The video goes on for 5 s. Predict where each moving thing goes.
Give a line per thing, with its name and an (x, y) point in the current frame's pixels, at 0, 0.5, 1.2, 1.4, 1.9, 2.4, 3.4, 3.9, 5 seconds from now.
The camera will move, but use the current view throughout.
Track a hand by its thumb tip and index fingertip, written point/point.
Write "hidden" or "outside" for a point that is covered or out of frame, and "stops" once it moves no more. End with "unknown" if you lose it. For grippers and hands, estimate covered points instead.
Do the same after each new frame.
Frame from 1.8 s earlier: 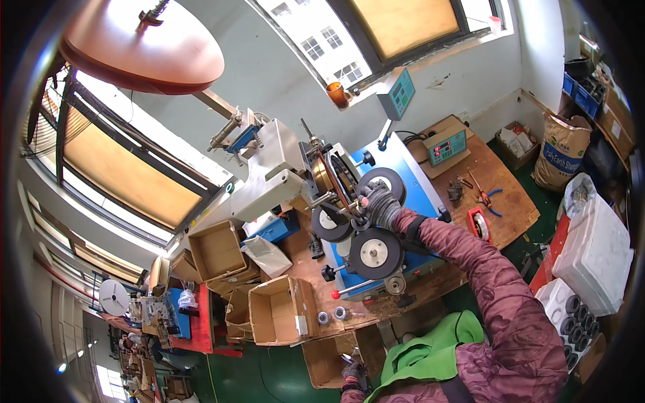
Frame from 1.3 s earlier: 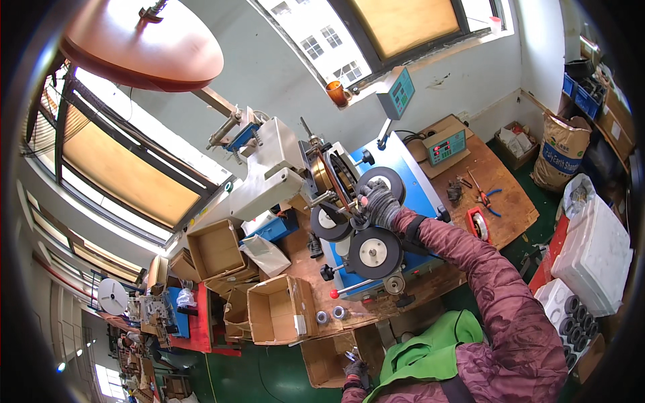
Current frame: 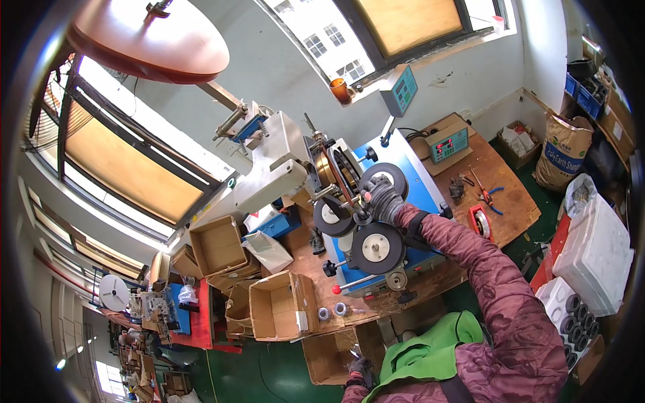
film-wrapped metal ring core: (341, 309) (341, 309) (341, 309) (341, 309) (341, 309) (347, 312) (304, 387) (262, 389) (272, 390)
small dark snips: hidden hidden hidden hidden (402, 329) (398, 332) hidden hidden (318, 321)
left hand: (365, 356)/(367, 358) (369, 362)/(368, 360) (361, 350)/(362, 349) (359, 347)/(360, 343) (349, 323)/(346, 318) (354, 315)/(352, 308) (305, 388)/(303, 377) (270, 389)/(268, 376) (276, 390)/(276, 388)
right hand: (364, 208)/(365, 194) (364, 207)/(362, 195) (383, 183)/(380, 182) (388, 281)/(385, 285) (405, 316)/(407, 322) (397, 331)/(401, 335) outside (266, 395)/(264, 392) (316, 335)/(320, 328)

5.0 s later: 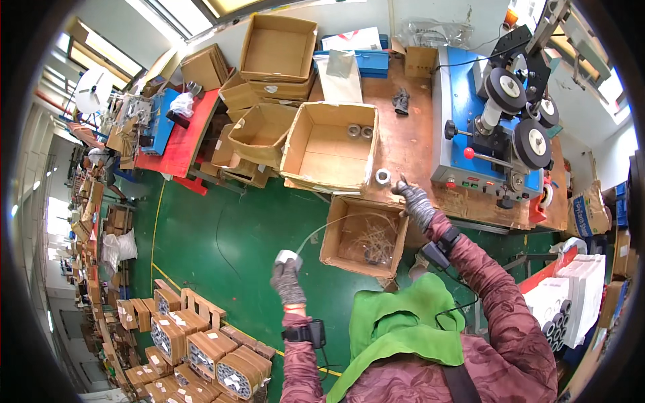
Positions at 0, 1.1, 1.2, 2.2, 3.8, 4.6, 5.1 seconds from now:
film-wrapped metal ring core: (287, 260) (312, 279) (315, 278) (345, 273) (463, 243) (483, 235) (478, 238)
small dark snips: (402, 181) (345, 276) (345, 276) (367, 270) hidden (482, 205) (482, 205)
strip of clear plastic film: (333, 222) (350, 244) (352, 243) (378, 234) hidden hidden hidden
left hand: (292, 260)/(288, 257) (308, 278)/(307, 277) (311, 277)/(310, 276) (341, 271)/(342, 269) (458, 244)/(457, 242) (481, 236)/(475, 234) (476, 242)/(471, 236)
right hand: (393, 197)/(394, 192) (345, 272)/(344, 285) (346, 271)/(344, 284) (368, 265)/(365, 279) (533, 213)/(537, 212) (528, 227)/(525, 228) (526, 220)/(521, 228)

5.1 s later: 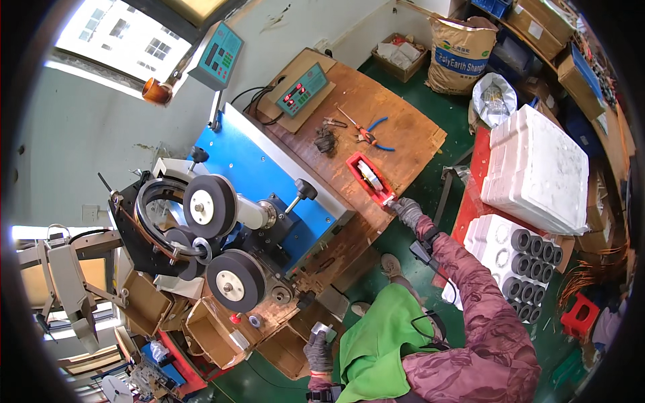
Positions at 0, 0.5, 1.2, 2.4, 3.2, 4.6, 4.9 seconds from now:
film-wrapped metal ring core: (324, 332) (323, 335) (311, 344) (324, 322) (319, 323) (340, 319) (341, 312)
left hand: (325, 335)/(322, 327) (328, 338)/(323, 332) (315, 350)/(314, 337) (331, 345)/(322, 339) (325, 328)/(319, 315) (345, 325)/(339, 318) (347, 322)/(337, 310)
right hand: (390, 203)/(396, 210) (387, 238)/(389, 244) (325, 347)/(328, 331) (329, 314)/(330, 302) (389, 205)/(390, 198) (388, 223)/(392, 224) (373, 279)/(367, 265)

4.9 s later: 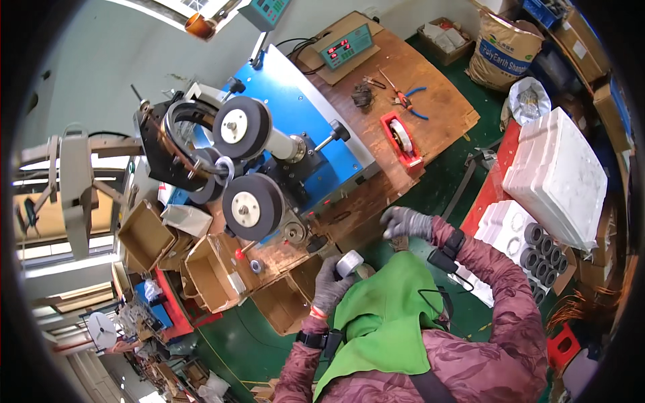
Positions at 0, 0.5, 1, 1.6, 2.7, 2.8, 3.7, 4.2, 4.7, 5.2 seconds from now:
film-wrapped metal ring core: (349, 264) (326, 300) (246, 314) (219, 259) hidden hidden hidden hidden hidden hidden
film-wrapped metal ring core: (257, 266) (257, 266) (257, 266) (257, 266) (263, 297) (261, 308) (287, 305) (319, 296) (343, 274) (321, 284)
left hand: (354, 275)/(346, 261) (345, 298)/(339, 281) (279, 296)/(282, 283) (234, 252)/(233, 254) (265, 294)/(261, 290) (263, 308)/(258, 301) (297, 312)/(283, 300) (326, 306)/(315, 291) (345, 284)/(340, 268) (329, 296)/(320, 275)
right hand: (386, 236)/(383, 222) (363, 273)/(359, 256) (317, 284)/(310, 268) (364, 270)/(370, 269) (419, 172)/(423, 166) (419, 160)/(424, 152) (411, 167)/(425, 164) (409, 182)/(411, 185) (362, 269)/(354, 256) (367, 274)/(364, 256)

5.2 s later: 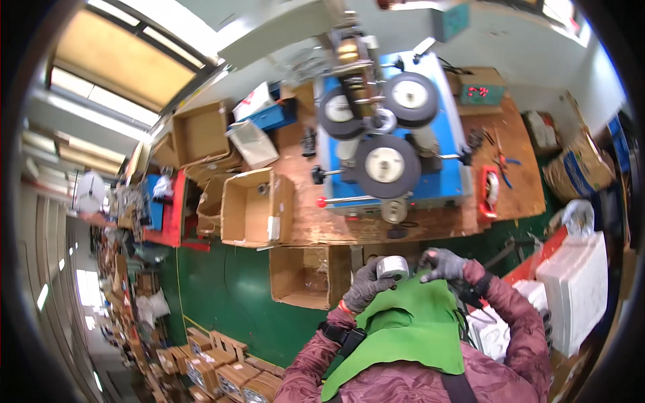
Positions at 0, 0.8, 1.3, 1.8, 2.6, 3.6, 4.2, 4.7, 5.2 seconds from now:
film-wrapped metal ring core: (392, 268) (259, 210) (254, 188) stops
left hand: (394, 283)/(392, 260) (261, 210)/(264, 212) (262, 190)/(264, 188) (315, 225)/(312, 223) (319, 218)/(319, 218) (317, 199)/(316, 195) (341, 258)/(343, 254) (334, 274)/(334, 275) (357, 276)/(357, 274)
right hand: (422, 281)/(423, 264) (450, 295)/(453, 298) (437, 302)/(438, 307) (434, 326)/(437, 329) (430, 326)/(433, 330) (421, 326)/(423, 330) (426, 323)/(428, 328) (436, 325)/(438, 324) (498, 368)/(508, 366)

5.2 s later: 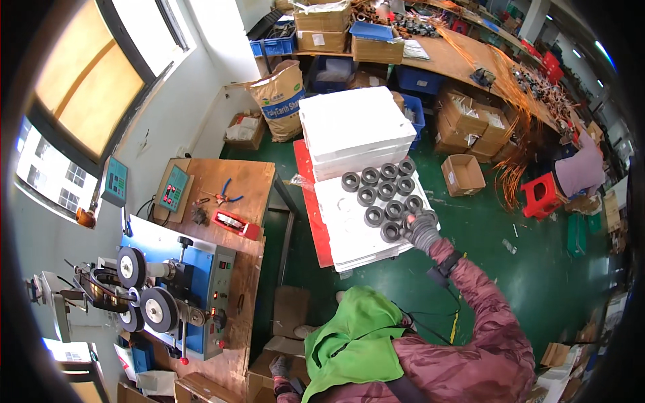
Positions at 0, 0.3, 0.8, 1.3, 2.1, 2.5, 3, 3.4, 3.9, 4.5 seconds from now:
bunch of four dark ring cores: (393, 222) (388, 222) (388, 213) (294, 301) (203, 359) (195, 360) stops
bunch of four dark ring cores: (397, 179) (397, 179) (397, 179) (397, 179) (397, 179) (397, 179) (397, 179) (395, 178) (375, 178) (268, 294)
left hand: (284, 357)/(284, 355) (296, 374)/(297, 373) (308, 367)/(307, 368) (314, 374)/(318, 372) (337, 395)/(341, 392) (320, 389)/(322, 387) (277, 369)/(280, 369) (273, 367)/(278, 367) (321, 382)/(319, 384) (308, 376)/(313, 373)
right hand: (399, 233)/(402, 219) (392, 234)/(391, 212) (397, 223)/(390, 207) (320, 290)/(303, 286) (212, 354)/(217, 345) (230, 356)/(229, 352) (317, 235)/(315, 228) (381, 194)/(382, 181) (363, 193)/(357, 185) (289, 286)/(271, 285)

